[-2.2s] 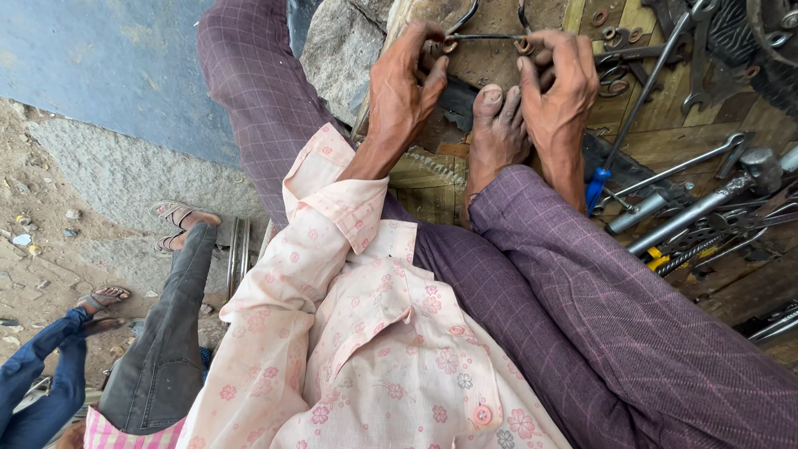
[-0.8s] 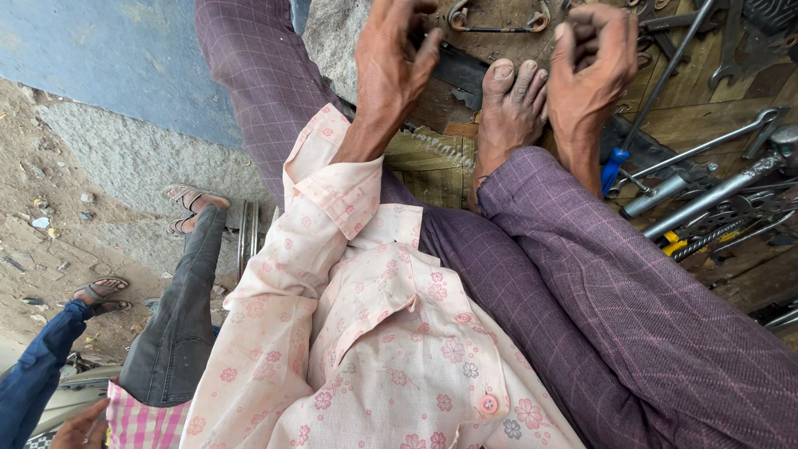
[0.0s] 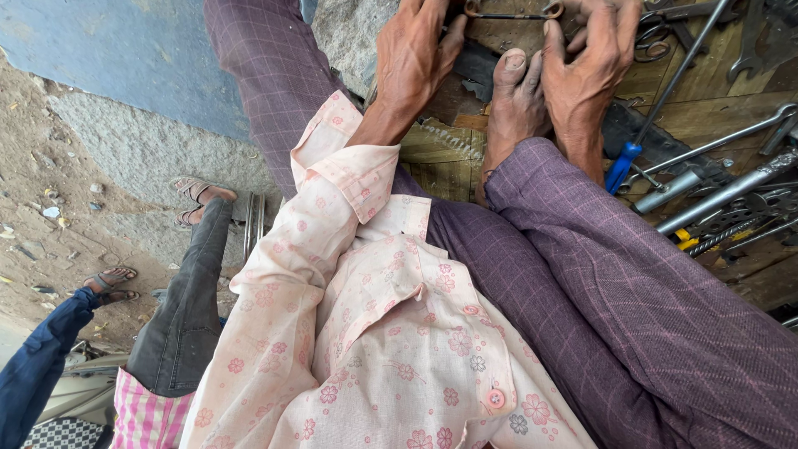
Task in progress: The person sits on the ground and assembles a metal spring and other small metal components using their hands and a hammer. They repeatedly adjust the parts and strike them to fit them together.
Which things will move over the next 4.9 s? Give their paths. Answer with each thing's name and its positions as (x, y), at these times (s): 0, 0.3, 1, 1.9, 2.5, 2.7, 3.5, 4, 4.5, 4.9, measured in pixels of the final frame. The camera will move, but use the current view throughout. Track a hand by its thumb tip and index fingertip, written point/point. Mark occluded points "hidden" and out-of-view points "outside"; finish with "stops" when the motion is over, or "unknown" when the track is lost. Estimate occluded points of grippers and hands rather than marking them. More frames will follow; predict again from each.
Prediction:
U-shaped metal saddle rail: (474, 5) (474, 8) hidden hidden outside stops
short metal rod with eyelets: (512, 16) (514, 15) (513, 17) (513, 20) (529, 27) (529, 27) (529, 27) (529, 27) (529, 27) (534, 17)
metal coil spring: hidden hidden hidden hidden (654, 55) (654, 55) (702, 52) (532, 33) (499, 18) (503, 17)
left hand: (462, 21)/outside (465, 23)/(452, 1) (467, 24)/(457, 8) (468, 23)/(459, 9) (450, 11)/outside (452, 5)/outside (459, 4)/outside (506, 56)/outside (495, 39)/outside (485, 40)/outside
right hand: (552, 28)/(569, 12) (555, 29)/(581, 6) (557, 32)/outside (556, 33)/(575, 3) (665, 42)/(725, 20) (623, 69)/(680, 41) (653, 62)/(702, 25) (512, 51)/(557, 1) (536, 39)/(571, 8) (558, 28)/(572, 26)

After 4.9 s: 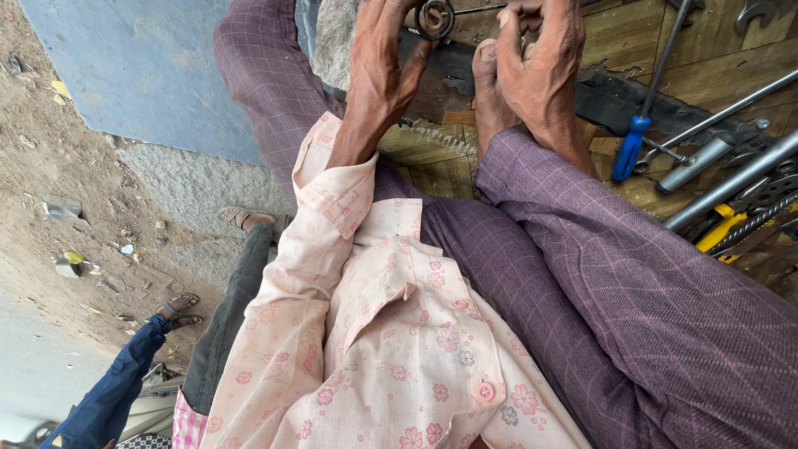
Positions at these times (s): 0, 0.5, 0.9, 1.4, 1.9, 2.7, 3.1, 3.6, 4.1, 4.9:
metal coil spring: (434, 17) (434, 17) (434, 14) (444, 7) outside outside (446, 1) (430, 20) (429, 14) (433, 12)
left hand: (433, 40)/outside (427, 36)/outside (427, 34)/outside (429, 31)/outside (425, 27)/outside (419, 25)/outside (444, 34)/outside (438, 39)/outside stops
right hand: (507, 13)/(518, 8) (506, 12)/(517, 11) (501, 16)/(510, 10) (466, 32)/outside (465, 7)/outside outside (464, 11)/outside (454, 35)/(449, 12) (453, 30)/(449, 10) (454, 27)/(452, 11)

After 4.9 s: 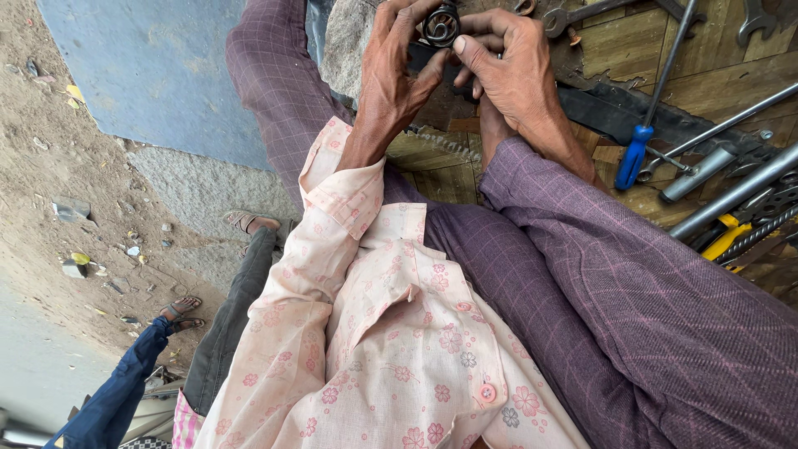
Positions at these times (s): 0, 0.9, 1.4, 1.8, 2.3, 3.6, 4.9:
metal coil spring: (440, 26) (442, 27) (445, 35) (445, 35) (445, 35) (445, 35) (450, 40)
left hand: (446, 52)/(435, 1) (448, 54)/outside (420, 46)/outside (385, 35)/outside (381, 43)/(371, 17) (382, 46)/(375, 9) (433, 71)/(422, 10)
right hand: (460, 41)/(459, 26) (460, 44)/(461, 23) (614, 2)/outside (576, 57)/(593, 41) outside outside (458, 70)/(472, 17)

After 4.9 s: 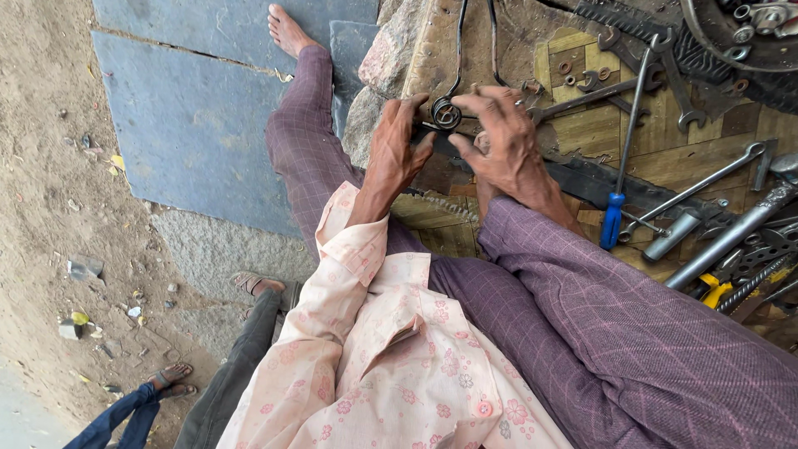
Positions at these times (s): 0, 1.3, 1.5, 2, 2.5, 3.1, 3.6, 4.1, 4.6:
U-shaped metal saddle rail: (478, 44) (478, 44) (478, 44) (478, 44) (478, 44) (478, 44) (492, 61) (492, 61) (491, 51)
metal coil spring: (445, 115) (444, 105) (447, 104) (446, 105) (446, 103) (412, 112) (435, 108) (427, 115) (419, 122)
left hand: (431, 137)/(424, 92) (428, 122)/(422, 96) (423, 114)/(427, 99) (430, 129)/(441, 77) (436, 125)/(446, 79) (422, 120)/(413, 103) (443, 110)/(434, 95) (449, 110)/(437, 90) (435, 124)/(435, 109)
right hand: (452, 137)/(463, 99) (439, 124)/(441, 90) (444, 122)/(447, 87) (443, 122)/(450, 88) (482, 106)/(480, 90) (464, 119)/(468, 89) (467, 117)/(473, 101) (464, 112)/(468, 101) (460, 117)/(464, 85)

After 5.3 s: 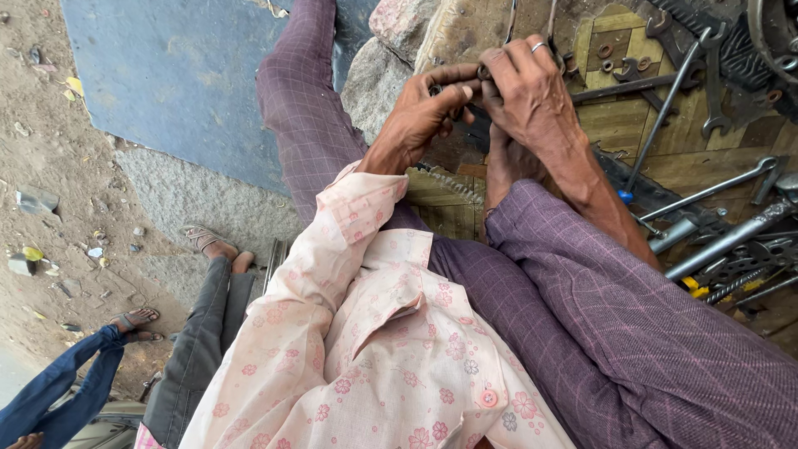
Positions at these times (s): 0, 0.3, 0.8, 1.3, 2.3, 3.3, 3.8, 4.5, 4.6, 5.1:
U-shaped metal saddle rail: (531, 20) (534, 26) (544, 36) (557, 42) (573, 35) (620, 27) (612, 23) (606, 32) (608, 34) (617, 31)
short metal rod with eyelets: hidden (512, 79) (521, 83) (526, 83) (545, 82) (602, 71) (600, 68) stops
metal coil spring: (439, 92) (442, 92) (447, 91) (450, 81) (482, 60) (509, 67) (506, 64) (502, 66) (501, 78) (503, 87)
left hand: (468, 90)/(474, 73) (468, 83)/(473, 62) (475, 85)/(483, 67) (478, 78)/(488, 64) (509, 60)/(502, 55) (547, 67)/(549, 59) (545, 66)/(550, 56) (540, 67)/(542, 57) (534, 70)/(540, 59) (515, 64)/(529, 44)
right hand: (486, 83)/(489, 57) (537, 70)/(545, 48) (493, 109)/(492, 98) (493, 96)/(488, 84) (509, 92)/(509, 81) (559, 84)/(563, 75) (566, 83)/(581, 66) (585, 71)/(573, 71) (584, 73)/(574, 73) (576, 70)/(571, 68)

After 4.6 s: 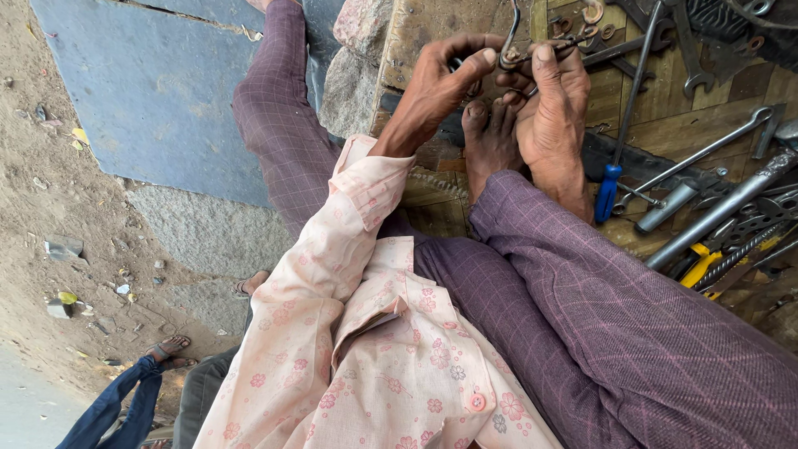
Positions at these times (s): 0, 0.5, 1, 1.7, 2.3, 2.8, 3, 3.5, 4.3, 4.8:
U-shaped metal saddle rail: (546, 15) (549, 12) outside outside outside outside outside outside outside (462, 7)
short metal rod with eyelets: (560, 47) (554, 47) (556, 42) (552, 44) (547, 52) (527, 62) (521, 60) (487, 70) (429, 84) (426, 88)
metal coil spring: (464, 71) (465, 80) (463, 50) (482, 57) (480, 35) (461, 40) (447, 39) (437, 33) (394, 36) (404, 38)
left hand: (493, 58)/(501, 45) (471, 56)/(486, 32) (474, 89)/(475, 22) (490, 96)/(492, 23) (468, 68)/(468, 12) (465, 53)/(473, 21) (439, 46)/(460, 18) (432, 49)/(442, 13) (388, 44)/(395, 16) (391, 39)/(419, 23)
right hand: (545, 53)/(536, 54) (535, 52)/(532, 50) (531, 49)/(530, 49) (526, 54)/(524, 52) (513, 57)/(511, 55) (494, 62)/(496, 61) (488, 62)/(491, 62) (513, 75)/(513, 71) (584, 57)/(594, 35) (577, 47)/(585, 33)

